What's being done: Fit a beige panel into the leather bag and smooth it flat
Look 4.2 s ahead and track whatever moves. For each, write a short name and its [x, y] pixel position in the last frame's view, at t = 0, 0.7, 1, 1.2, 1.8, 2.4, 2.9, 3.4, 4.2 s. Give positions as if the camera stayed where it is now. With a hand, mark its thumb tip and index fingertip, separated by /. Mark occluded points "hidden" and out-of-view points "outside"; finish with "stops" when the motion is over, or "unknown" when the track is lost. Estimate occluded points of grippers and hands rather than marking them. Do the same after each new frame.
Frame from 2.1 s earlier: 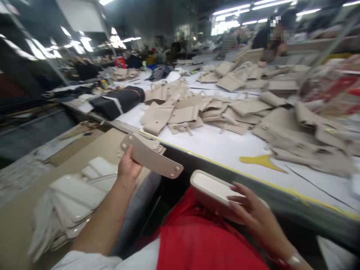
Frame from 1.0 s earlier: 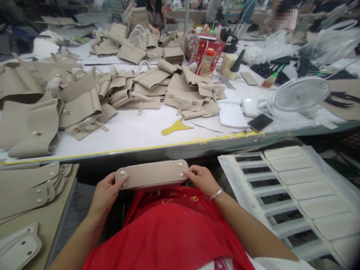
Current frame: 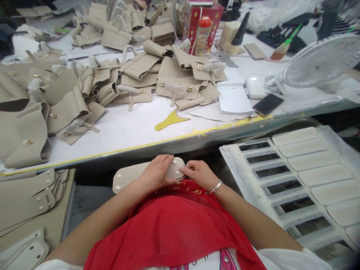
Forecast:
left hand: [176, 182]/[174, 157] [179, 181]/[178, 158] [179, 180]/[178, 159] [178, 180]/[178, 159] [168, 180]/[161, 155] [109, 182]/[109, 187] [107, 177]/[107, 183] [110, 177]/[108, 183] [111, 179]/[110, 184]
right hand: [181, 169]/[186, 174] [182, 169]/[188, 174] [182, 170]/[187, 175] [182, 170]/[187, 175] [178, 167]/[186, 175] [174, 168]/[184, 176] stops

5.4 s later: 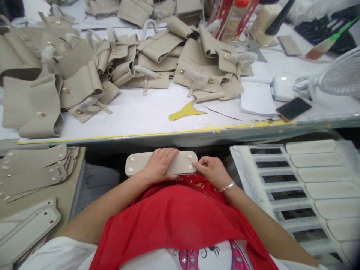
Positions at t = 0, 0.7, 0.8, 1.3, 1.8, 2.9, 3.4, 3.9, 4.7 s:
left hand: [177, 178]/[180, 153] [182, 176]/[180, 152] [182, 176]/[180, 153] [182, 178]/[188, 166] [187, 177]/[190, 171] [188, 171]/[187, 163] [189, 170]/[188, 152] [185, 162]/[186, 142] [191, 171]/[190, 151]
right hand: [193, 164]/[199, 171] [195, 163]/[200, 171] [195, 163]/[201, 171] [194, 164]/[199, 170] [195, 165]/[200, 172] [191, 164]/[194, 172] [195, 163]/[200, 171] [184, 160]/[192, 169] [194, 160]/[201, 168]

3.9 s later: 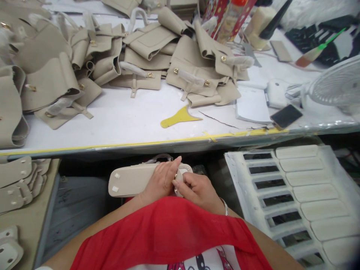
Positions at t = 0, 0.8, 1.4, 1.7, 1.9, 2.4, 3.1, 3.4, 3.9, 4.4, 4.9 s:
beige oblong panel with four studs: [150, 179] [152, 179] [151, 180] [153, 181] [143, 183] [145, 180] [145, 183] [146, 182] [143, 183] stops
beige leather bag: [151, 190] [153, 189] [152, 192] [154, 197] [143, 197] [145, 193] [146, 195] [147, 194] [145, 195] stops
left hand: [179, 179]/[180, 158] [185, 189]/[185, 165] [186, 192]/[186, 164] [136, 182]/[126, 164] [107, 183]/[105, 182] [105, 184]/[106, 188] [103, 185]/[103, 192] [104, 185]/[106, 190] [102, 186]/[102, 193] stops
right hand: [178, 180]/[188, 191] [189, 176]/[197, 185] [187, 176]/[196, 183] [186, 176]/[193, 165] [157, 192]/[158, 163] [138, 196]/[137, 170] [120, 196]/[120, 171] [120, 197]/[120, 171] [115, 199]/[118, 171] [113, 200]/[114, 170] [112, 199]/[113, 172]

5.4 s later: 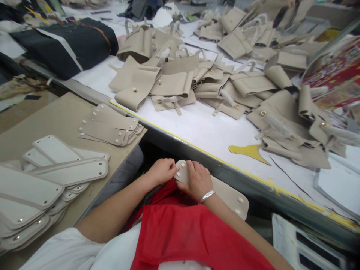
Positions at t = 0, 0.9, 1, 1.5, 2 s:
beige oblong panel with four studs: [211, 189] [212, 190] [212, 189] [201, 184] [210, 190]
beige leather bag: [208, 200] [207, 205] [207, 204] [198, 197] [204, 204]
left hand: [178, 169]/[173, 172] [188, 167]/[185, 169] [192, 174]/[186, 170] [187, 171]/[185, 168] [188, 178]/[187, 169]
right hand: [178, 180]/[186, 163] [235, 202]/[230, 196] [229, 199]/[229, 196] [190, 170]/[194, 169] [233, 213]/[236, 195]

